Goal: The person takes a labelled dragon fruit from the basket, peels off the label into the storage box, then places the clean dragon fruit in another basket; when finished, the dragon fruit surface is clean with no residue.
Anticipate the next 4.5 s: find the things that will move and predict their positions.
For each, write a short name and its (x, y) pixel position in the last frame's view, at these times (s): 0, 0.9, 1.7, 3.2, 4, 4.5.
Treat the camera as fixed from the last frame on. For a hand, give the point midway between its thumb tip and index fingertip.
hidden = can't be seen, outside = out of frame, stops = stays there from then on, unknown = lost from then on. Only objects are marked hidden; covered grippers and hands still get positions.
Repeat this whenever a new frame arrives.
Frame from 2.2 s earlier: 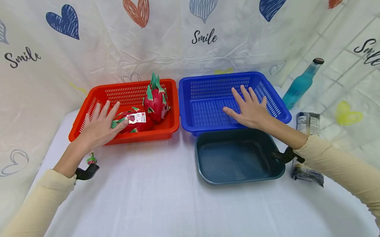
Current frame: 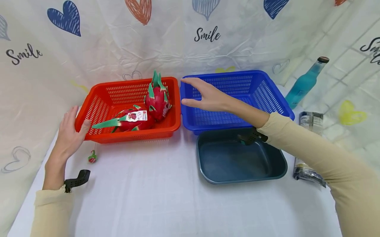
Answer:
left hand: (86, 113) (85, 117) (91, 121) (90, 121) unknown
right hand: (186, 91) (156, 96) (132, 109) (123, 106) (124, 114) (126, 116)

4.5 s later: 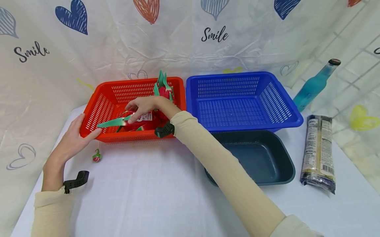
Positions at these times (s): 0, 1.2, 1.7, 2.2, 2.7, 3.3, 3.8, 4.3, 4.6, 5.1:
dragon fruit with long green leaves: (141, 122) (141, 122) (140, 122) (140, 122) (138, 119) (134, 114) (131, 110) (129, 111) (133, 124) (150, 157)
white printed fruit label: (143, 117) (143, 117) (143, 117) (143, 118) (141, 114) (138, 109) (136, 103) (135, 106) (142, 119) (160, 150)
right hand: (131, 116) (131, 116) (131, 116) (131, 116) (129, 111) (127, 107) (124, 100) (118, 95) (123, 106) (142, 139)

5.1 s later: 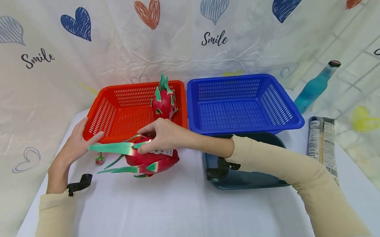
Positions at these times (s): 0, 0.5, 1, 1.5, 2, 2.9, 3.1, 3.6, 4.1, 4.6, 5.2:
dragon fruit with long green leaves: (151, 159) (163, 173) (164, 175) (163, 179) stops
white printed fruit label: (161, 152) (170, 167) (157, 165) (160, 171) (160, 172) (167, 175) stops
left hand: (99, 125) (98, 125) (98, 124) (98, 124) (104, 124) (156, 174) (157, 174) (161, 176) stops
right hand: (143, 141) (155, 161) (154, 166) (154, 171) (153, 168) (165, 157) (172, 161) (171, 174) stops

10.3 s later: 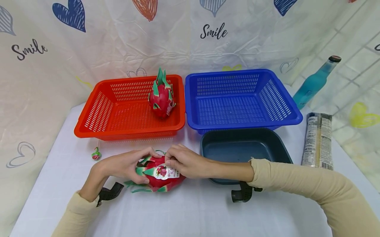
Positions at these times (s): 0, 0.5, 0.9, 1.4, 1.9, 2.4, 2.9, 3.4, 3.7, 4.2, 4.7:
white printed fruit label: (166, 172) (168, 172) (169, 173) (168, 173) (169, 173) (169, 173) (170, 173) (170, 164) (171, 164) (183, 163) (218, 151)
right hand: (171, 166) (172, 166) (173, 167) (173, 167) (174, 167) (174, 166) (174, 167) (177, 161) (177, 160) (188, 155) (221, 147)

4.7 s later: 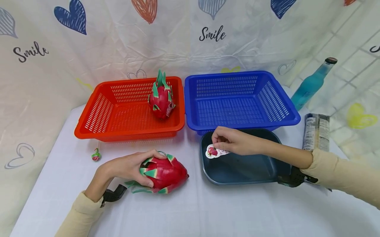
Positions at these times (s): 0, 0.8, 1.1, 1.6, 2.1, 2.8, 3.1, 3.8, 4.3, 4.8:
right hand: (220, 147) (219, 153) (220, 154) (221, 155) (221, 157) (222, 154) (224, 148) (262, 106) (296, 90) (294, 95)

